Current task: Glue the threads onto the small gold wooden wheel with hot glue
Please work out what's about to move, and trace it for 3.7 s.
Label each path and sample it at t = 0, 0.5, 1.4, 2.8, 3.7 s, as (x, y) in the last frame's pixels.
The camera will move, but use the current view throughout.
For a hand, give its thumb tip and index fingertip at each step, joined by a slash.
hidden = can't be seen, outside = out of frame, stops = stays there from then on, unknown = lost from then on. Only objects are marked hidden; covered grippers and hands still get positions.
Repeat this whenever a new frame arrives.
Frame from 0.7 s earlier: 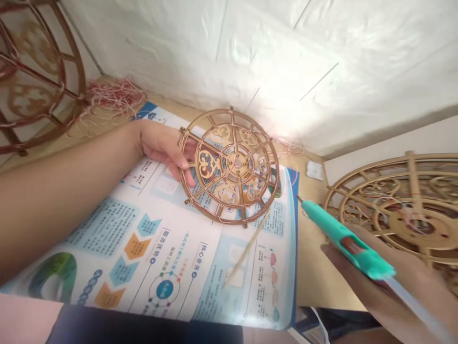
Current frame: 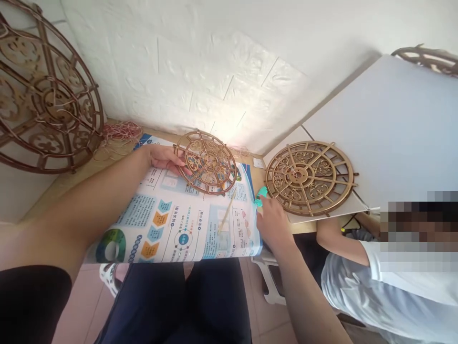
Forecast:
thin wooden stick: (226, 214) (249, 202) (240, 168) (227, 202) (216, 211)
left hand: (187, 162)/(192, 167) (188, 164)/(195, 163) (190, 150)/(169, 157) (193, 184)/(193, 188) (193, 184)/(191, 188)
right hand: (261, 210)/(259, 196) (235, 189)/(235, 193) (219, 177)/(221, 178) (208, 189)/(206, 189) (207, 193)/(205, 200)

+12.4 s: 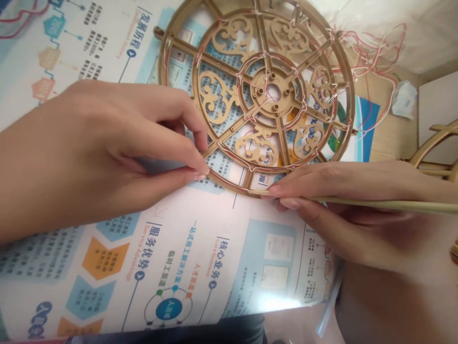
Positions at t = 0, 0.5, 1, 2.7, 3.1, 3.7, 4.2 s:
small gold wooden wheel: (266, 95) (261, 90) (263, 92) hidden hidden (271, 86) (277, 84)
thin wooden stick: (365, 203) (341, 218) (352, 203) (349, 189) (346, 192) (341, 198) (335, 203)
right hand: (284, 194)/(277, 202) (270, 198)/(263, 207) (292, 190)/(291, 203) (280, 188)/(275, 196) (281, 187)/(280, 197) unknown

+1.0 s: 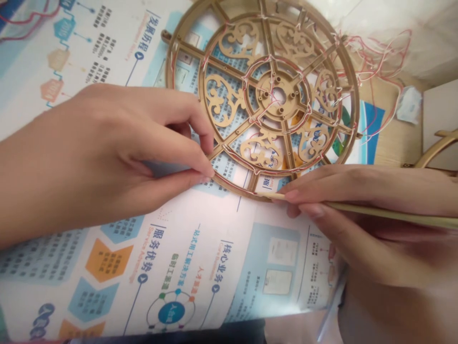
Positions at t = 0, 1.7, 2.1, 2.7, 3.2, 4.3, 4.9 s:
small gold wooden wheel: (271, 97) hidden hidden (280, 91) (285, 89) (286, 94) (285, 95)
thin wooden stick: (361, 210) (358, 196) (355, 199) (349, 205) (344, 210) (369, 207) (364, 207)
right hand: (299, 196)/(298, 209) (285, 192)/(282, 201) (287, 191)/(286, 202) unknown

